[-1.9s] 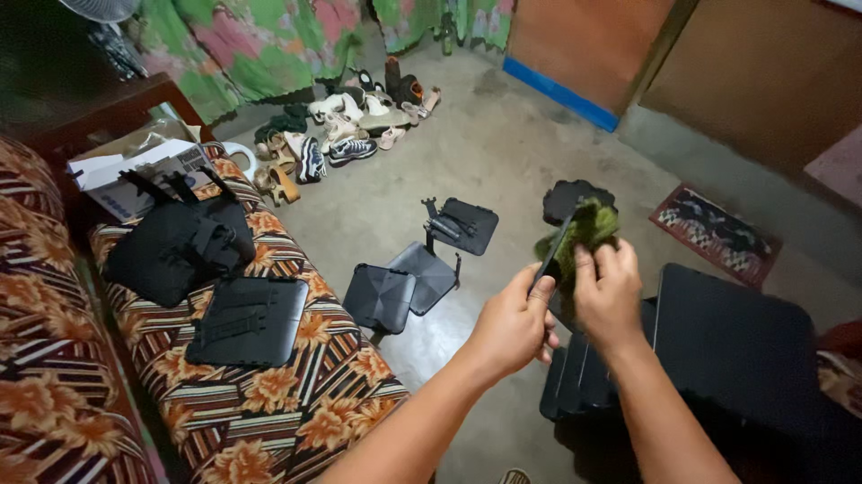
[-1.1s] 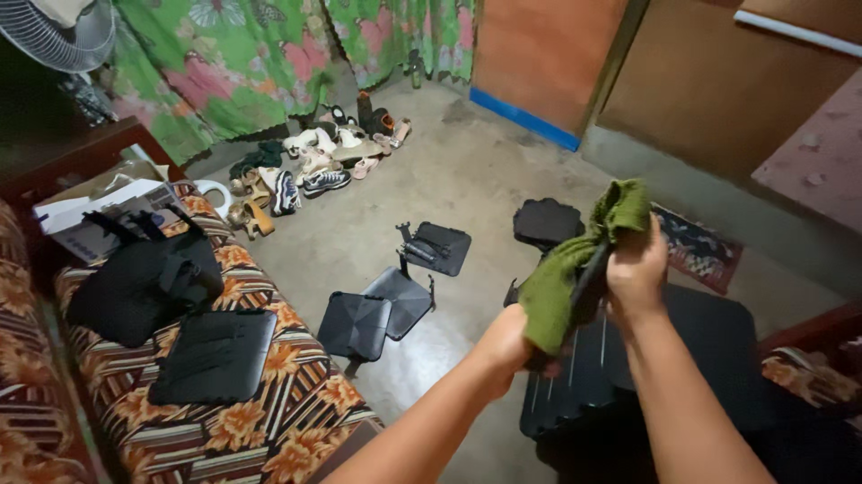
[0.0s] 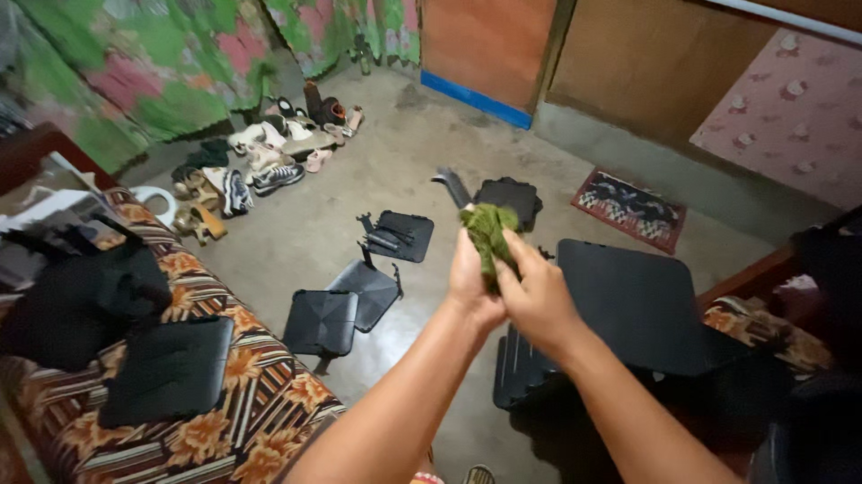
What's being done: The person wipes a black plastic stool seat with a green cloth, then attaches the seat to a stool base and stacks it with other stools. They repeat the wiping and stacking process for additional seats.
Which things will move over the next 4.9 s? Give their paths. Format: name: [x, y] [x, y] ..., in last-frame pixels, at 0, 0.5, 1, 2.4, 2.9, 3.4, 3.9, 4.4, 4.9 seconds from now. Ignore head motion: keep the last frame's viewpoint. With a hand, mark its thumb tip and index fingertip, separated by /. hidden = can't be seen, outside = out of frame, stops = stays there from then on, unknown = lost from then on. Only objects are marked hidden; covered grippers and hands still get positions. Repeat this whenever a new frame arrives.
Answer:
green cloth: [490, 237] [539, 275] [566, 254] [591, 230] [596, 210] [572, 236] [567, 246] [568, 246] [572, 269]
black plastic leg piece: [467, 215] [473, 214] [497, 205] [563, 283] [571, 292] [552, 302] [549, 262] [534, 237] [504, 229]
left hand: [468, 201]/[504, 210] [470, 206]/[507, 204] [496, 199]/[554, 182] [554, 230]/[567, 289] [575, 249]/[586, 312] [542, 258]/[567, 286] [536, 231]/[576, 261] [527, 207]/[553, 234] [487, 213]/[517, 215]
right hand: [500, 261]/[505, 224] [557, 255]/[544, 241] [582, 243]/[569, 223] [587, 260]/[603, 230] [586, 238]/[601, 212] [586, 271]/[571, 246] [590, 278]/[568, 255] [592, 287]/[558, 257] [605, 289]/[587, 257]

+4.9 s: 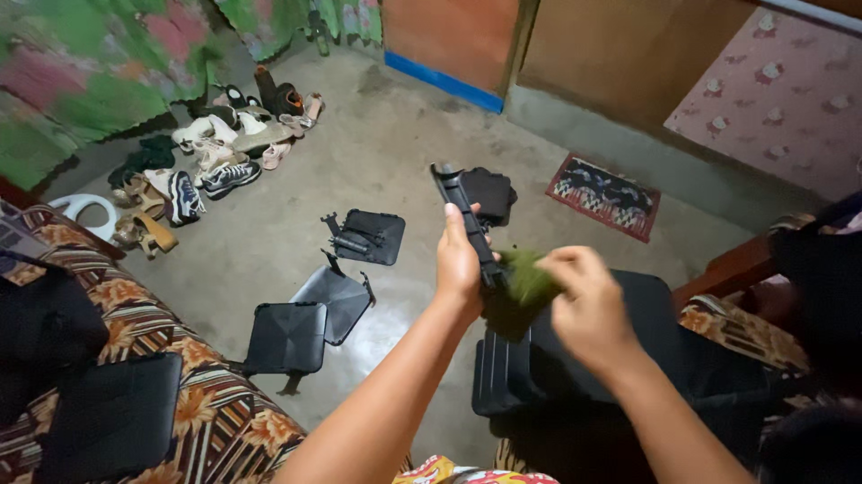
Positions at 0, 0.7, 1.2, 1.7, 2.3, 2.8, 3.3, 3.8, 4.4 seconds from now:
green cloth: [525, 285] [594, 281] [626, 299] [630, 283] [566, 335] [549, 378] [549, 378] [513, 341] [556, 344]
black plastic leg piece: [467, 226] [547, 293] [524, 328] [516, 345] [550, 311] [629, 311] [587, 283] [645, 284] [572, 240]
left hand: [448, 209]/[482, 209] [552, 278]/[554, 300] [529, 332]/[535, 362] [521, 339]/[532, 363] [546, 313]/[535, 304] [602, 299]/[609, 310] [600, 303]/[600, 310] [583, 348]/[564, 314] [560, 383]/[546, 327]
right hand: [567, 290]/[550, 258] [628, 252]/[640, 248] [595, 324]/[611, 302] [624, 318]/[631, 292] [575, 330]/[580, 318] [645, 296]/[641, 294] [641, 320]/[635, 299] [677, 278]/[671, 267] [590, 219]/[582, 211]

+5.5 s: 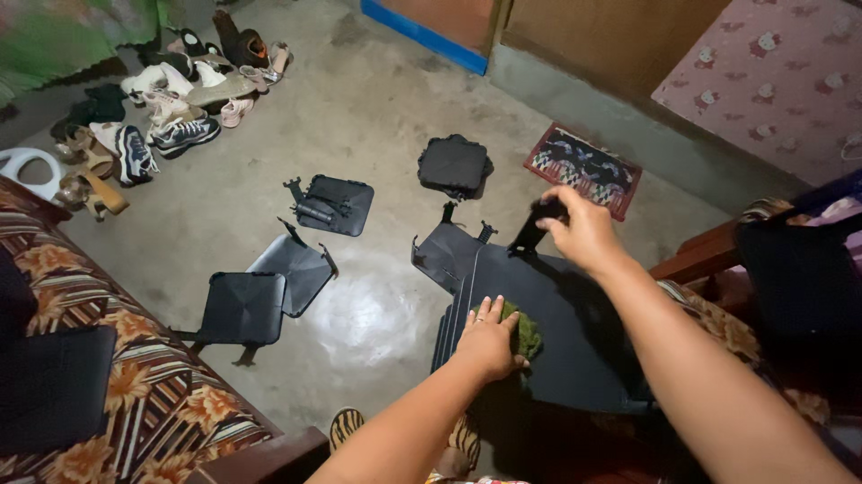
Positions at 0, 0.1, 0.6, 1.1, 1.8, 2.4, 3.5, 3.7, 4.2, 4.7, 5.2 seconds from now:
green cloth: [523, 333] [523, 334] [523, 333] [522, 332] [522, 330] [480, 356] [94, 402] [73, 397] [75, 362] [112, 381] [77, 398]
black plastic leg piece: [535, 226] [544, 237] [649, 257] [643, 260] [641, 258] [656, 250] hidden hidden hidden hidden hidden
black square plastic seat: [51, 390] [51, 390] [51, 390] [51, 390] [51, 390] [51, 390] [51, 390] [51, 390] outside outside outside
left hand: [526, 367]/[515, 311] [527, 367]/[515, 311] [524, 365]/[516, 310] [521, 363]/[516, 308] [522, 362]/[514, 307] [444, 319]/[449, 309] [104, 430]/[99, 423] [75, 441]/[70, 438] [29, 458]/outside outside [76, 449]/outside
right hand: [548, 217]/[546, 201] [566, 223]/[560, 208] [672, 248]/[692, 242] [664, 255]/[679, 244] [666, 260]/[673, 250] [532, 326]/[536, 305] [154, 370]/[136, 354] [109, 367]/[109, 360] [84, 365]/[65, 345] [120, 376]/[124, 370] [110, 404]/[95, 384]

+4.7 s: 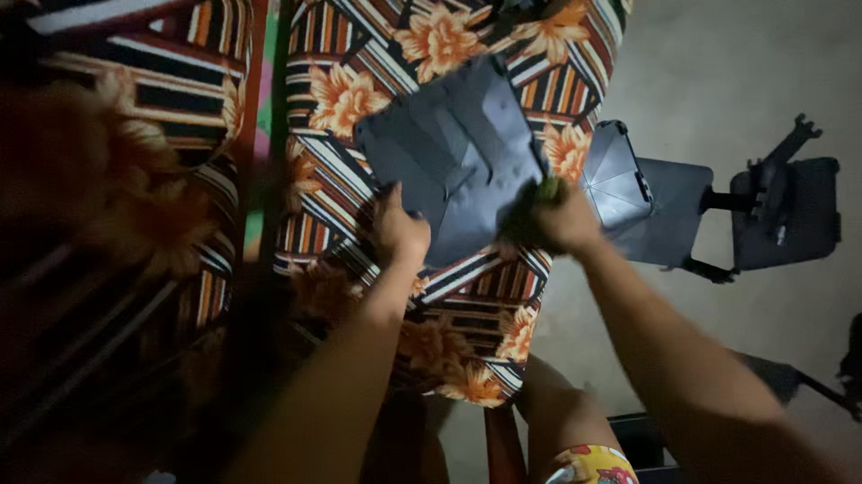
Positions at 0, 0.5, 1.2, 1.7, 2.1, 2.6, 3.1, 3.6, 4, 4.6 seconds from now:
green cloth: [536, 215] [520, 219] [542, 269] [718, 391] [764, 444] outside outside outside outside outside
black plastic leg piece: [418, 159] [425, 191] [470, 205] [574, 303] outside outside outside outside outside outside
black plastic leg piece: [458, 134] [458, 134] [530, 251] outside hidden hidden hidden hidden hidden hidden
black square plastic seat: [451, 161] [446, 201] [567, 328] stops
left hand: [416, 212]/[395, 183] [457, 212]/[417, 191] [487, 213]/[469, 193] [608, 273]/[607, 243] [677, 431]/[665, 389] outside outside outside outside outside
right hand: [537, 202]/[542, 195] [510, 233]/[529, 198] [523, 248]/[530, 242] [793, 408]/[765, 359] [810, 384]/outside outside outside outside outside outside

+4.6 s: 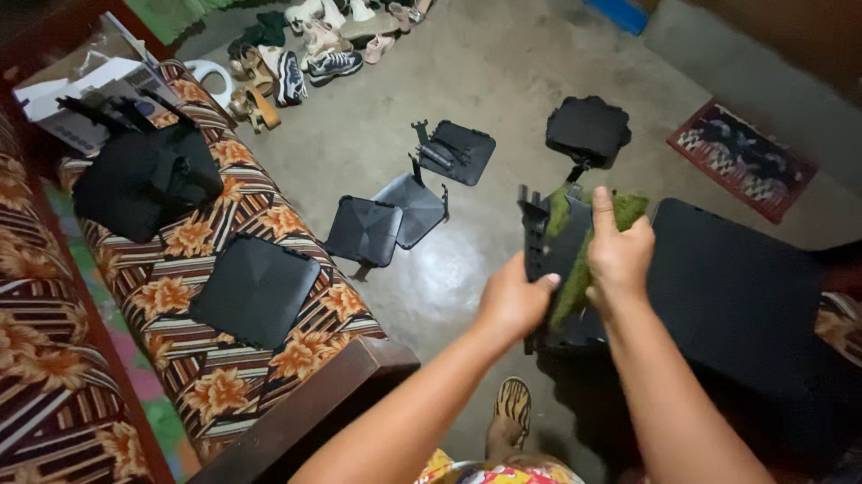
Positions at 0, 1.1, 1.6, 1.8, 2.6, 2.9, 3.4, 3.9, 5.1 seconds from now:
green cloth: [587, 249] [609, 280] [653, 253] [602, 199] [641, 246] [678, 247] [611, 194] [626, 269] [740, 314]
black plastic leg piece: [535, 262] [514, 209] [520, 210] [526, 221] [557, 268] [544, 266] [553, 243] [550, 213] [549, 241]
black plastic leg piece: [572, 249] [568, 179] [529, 225] [541, 231] [596, 255] [577, 249] [573, 269] [572, 226] [572, 246]
left hand: [555, 278]/[540, 261] [515, 183]/[513, 158] [534, 185]/[540, 215] [553, 198]/[593, 208] [594, 281]/[601, 273] [585, 274]/[572, 248] [583, 238]/[609, 240] [566, 192]/[593, 206] [544, 180]/[571, 205]
right hand: [601, 193]/[596, 206] [610, 235]/[591, 236] [691, 221]/[650, 215] [573, 229]/[584, 173] [648, 208]/[657, 195] [727, 215]/[703, 231] [594, 221]/[599, 185] [592, 323]/[590, 278] [790, 267]/[777, 293]

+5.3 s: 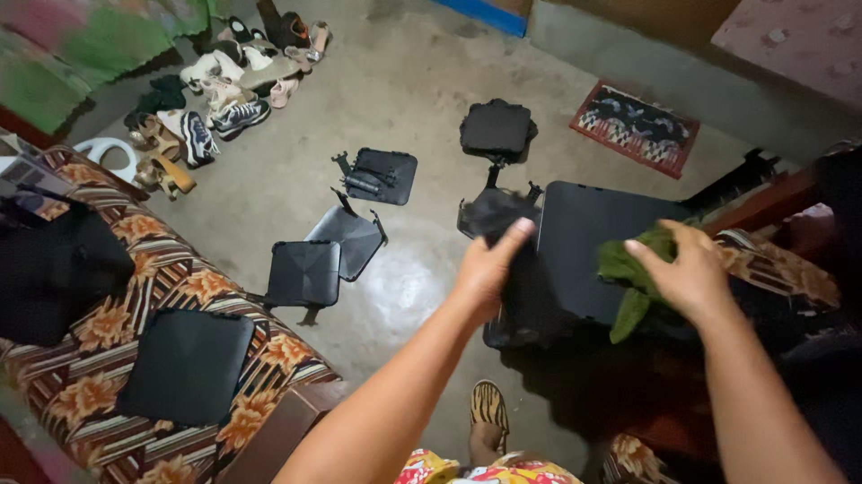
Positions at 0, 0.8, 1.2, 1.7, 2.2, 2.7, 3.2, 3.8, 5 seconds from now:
green cloth: [636, 269] [641, 249] stops
black plastic leg piece: [509, 262] [535, 273] [526, 255] [518, 265] [533, 268] [547, 272] [563, 270] [546, 250] [534, 243]
black plastic leg piece: [529, 276] [589, 288] [599, 273] [607, 292] [601, 292] [600, 296] [613, 290] [580, 171] [606, 184]
left hand: [526, 222]/[531, 228] [579, 264]/[566, 267] [563, 262]/[559, 235] [548, 273]/[549, 251] [561, 285]/[565, 259] [581, 284]/[581, 265] [593, 290]/[576, 282] [550, 153]/[576, 167] [546, 237]/[540, 210]
right hand: [628, 246]/[660, 228] [593, 286]/[594, 270] [602, 289]/[619, 281] [609, 304]/[616, 307] [603, 309]/[606, 309] [605, 315]/[607, 310] [622, 311]/[618, 288] [583, 192]/[580, 177] [626, 174]/[632, 163]

